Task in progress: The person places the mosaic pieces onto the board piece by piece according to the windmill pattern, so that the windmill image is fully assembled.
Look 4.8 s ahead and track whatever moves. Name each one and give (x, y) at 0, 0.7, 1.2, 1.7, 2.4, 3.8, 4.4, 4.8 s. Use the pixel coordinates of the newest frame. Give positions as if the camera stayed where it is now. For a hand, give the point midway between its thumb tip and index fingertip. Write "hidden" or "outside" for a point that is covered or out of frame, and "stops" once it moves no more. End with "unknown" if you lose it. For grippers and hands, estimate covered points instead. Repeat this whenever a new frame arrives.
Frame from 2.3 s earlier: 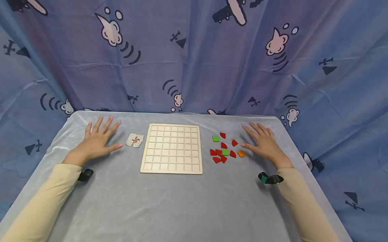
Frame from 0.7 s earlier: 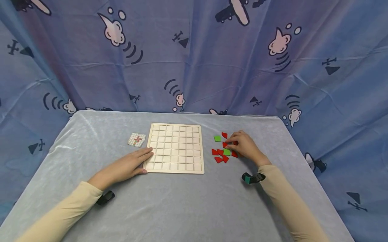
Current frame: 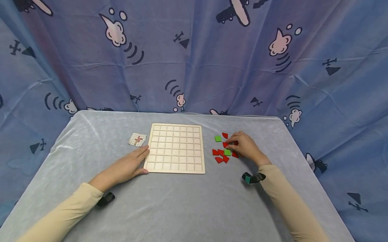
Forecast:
red quarter-circle mosaic piece: (226, 145) (225, 141) (215, 139) (198, 134) (180, 133) (177, 134) stops
right hand: (232, 145) (230, 143) (221, 140) (204, 135) (187, 132) (183, 133) stops

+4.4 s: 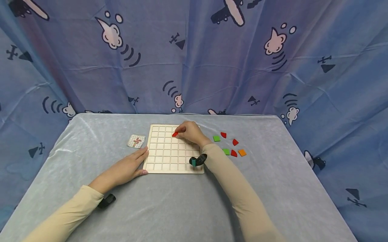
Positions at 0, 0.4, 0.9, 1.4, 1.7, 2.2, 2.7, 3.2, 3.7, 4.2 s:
right hand: (182, 134) (182, 134) (193, 126) (229, 129) (233, 133) stops

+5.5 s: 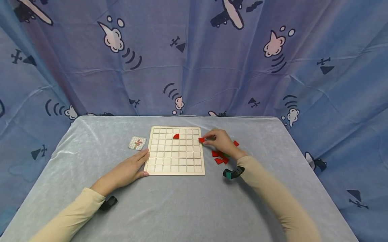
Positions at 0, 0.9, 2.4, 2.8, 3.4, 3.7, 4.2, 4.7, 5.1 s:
red quarter-circle mosaic piece: (202, 140) (181, 138) (176, 141) stops
right hand: (209, 140) (189, 139) (184, 141) (184, 141) (184, 141) (184, 141) (185, 141) (194, 135) (215, 139)

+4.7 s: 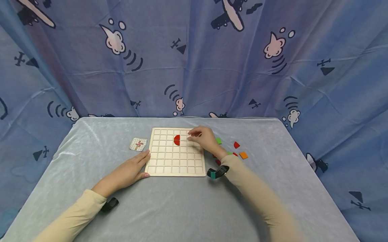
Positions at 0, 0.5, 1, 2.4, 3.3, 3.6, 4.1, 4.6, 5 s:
red quarter-circle mosaic piece: hidden (215, 155) (215, 154) (209, 151) (191, 144) (186, 143) stops
right hand: (195, 136) (216, 140) (220, 153) (214, 152) (197, 143) (193, 143) stops

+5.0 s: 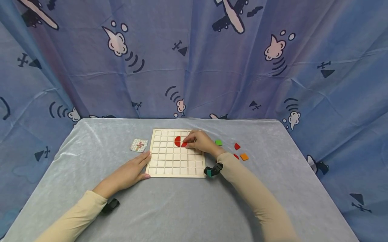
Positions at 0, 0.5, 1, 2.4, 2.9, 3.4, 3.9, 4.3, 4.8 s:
right hand: (190, 144) (190, 144) (191, 144) (238, 138) (244, 144) (243, 144) stops

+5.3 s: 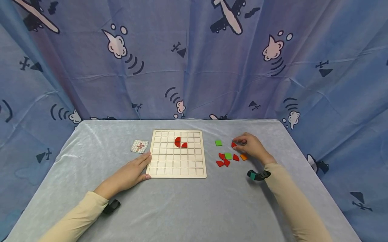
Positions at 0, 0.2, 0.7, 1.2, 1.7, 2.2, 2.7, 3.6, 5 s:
red quarter-circle mosaic piece: (233, 145) (234, 144) (233, 144) (228, 143) (216, 143) (201, 144) (192, 144) stops
right hand: (239, 144) (239, 145) (238, 144) (233, 143) (221, 144) (206, 145) (197, 144) (196, 145) (200, 141)

